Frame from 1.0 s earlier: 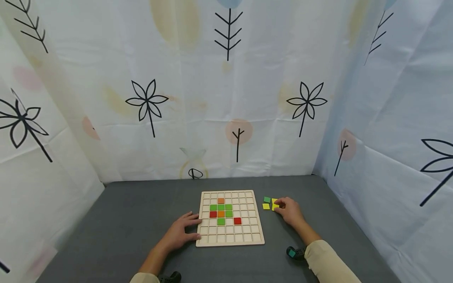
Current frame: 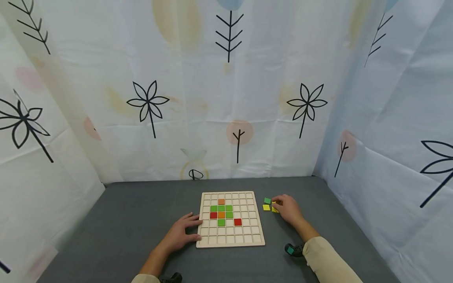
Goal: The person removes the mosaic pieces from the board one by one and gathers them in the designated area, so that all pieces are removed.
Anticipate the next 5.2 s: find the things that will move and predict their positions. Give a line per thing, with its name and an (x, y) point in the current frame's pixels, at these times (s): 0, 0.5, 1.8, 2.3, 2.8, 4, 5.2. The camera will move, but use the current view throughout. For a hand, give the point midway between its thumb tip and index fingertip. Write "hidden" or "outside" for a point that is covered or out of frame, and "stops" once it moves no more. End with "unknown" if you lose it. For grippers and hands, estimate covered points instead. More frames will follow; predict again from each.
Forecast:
red square mosaic tile: (238, 222) (238, 222) (238, 222) (237, 222) (238, 221) (252, 214) (281, 203)
right hand: (272, 205) (262, 201) (237, 223) (236, 223) (237, 222) (250, 216) (281, 205)

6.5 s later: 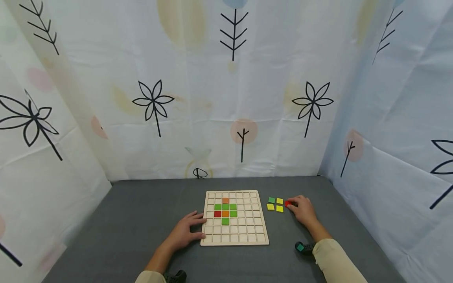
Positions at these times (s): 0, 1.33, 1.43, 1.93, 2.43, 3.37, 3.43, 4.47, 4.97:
right hand: (288, 205) (256, 197) (252, 198) (239, 205) (232, 208) (231, 209) (231, 208) (230, 206) (235, 206)

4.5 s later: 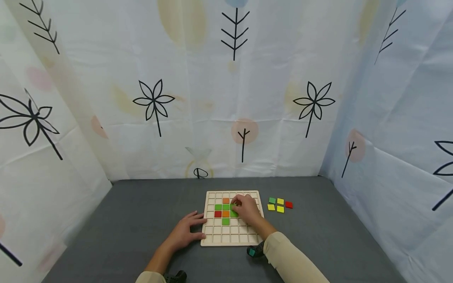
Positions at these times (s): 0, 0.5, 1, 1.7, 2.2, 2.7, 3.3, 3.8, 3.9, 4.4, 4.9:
green square mosaic tile: (234, 207) (238, 207) (250, 207) (273, 212) (287, 215) (291, 214) (289, 212) stops
right hand: (230, 207) (235, 206) (247, 207) (272, 213) (286, 216) (290, 214) (288, 213) (288, 213) (287, 212) (278, 204) (258, 202)

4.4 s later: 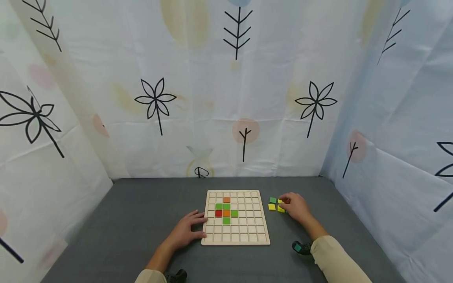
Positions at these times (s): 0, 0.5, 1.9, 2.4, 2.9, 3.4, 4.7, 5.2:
right hand: (279, 204) (259, 201) (234, 214) (234, 214) (234, 215) (234, 215) (232, 214) (240, 210)

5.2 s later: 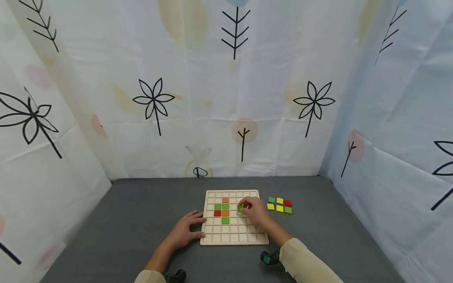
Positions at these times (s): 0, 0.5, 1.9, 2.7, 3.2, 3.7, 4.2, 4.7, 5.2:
green square mosaic tile: (241, 208) (257, 206) (271, 214) stops
right hand: (239, 210) (256, 207) (272, 215) (257, 201) (241, 200) (226, 200) stops

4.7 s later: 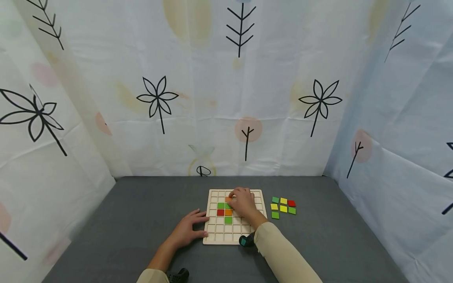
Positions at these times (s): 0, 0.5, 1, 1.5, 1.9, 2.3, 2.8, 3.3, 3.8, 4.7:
light orange square mosaic tile: (229, 200) (228, 199) (229, 199) (231, 200) (239, 204) (252, 206) (267, 208) (281, 215) (286, 218) (284, 218)
right hand: (226, 200) (226, 199) (227, 199) (229, 201) (237, 204) (250, 206) (266, 210) (280, 215) (286, 219) (280, 211)

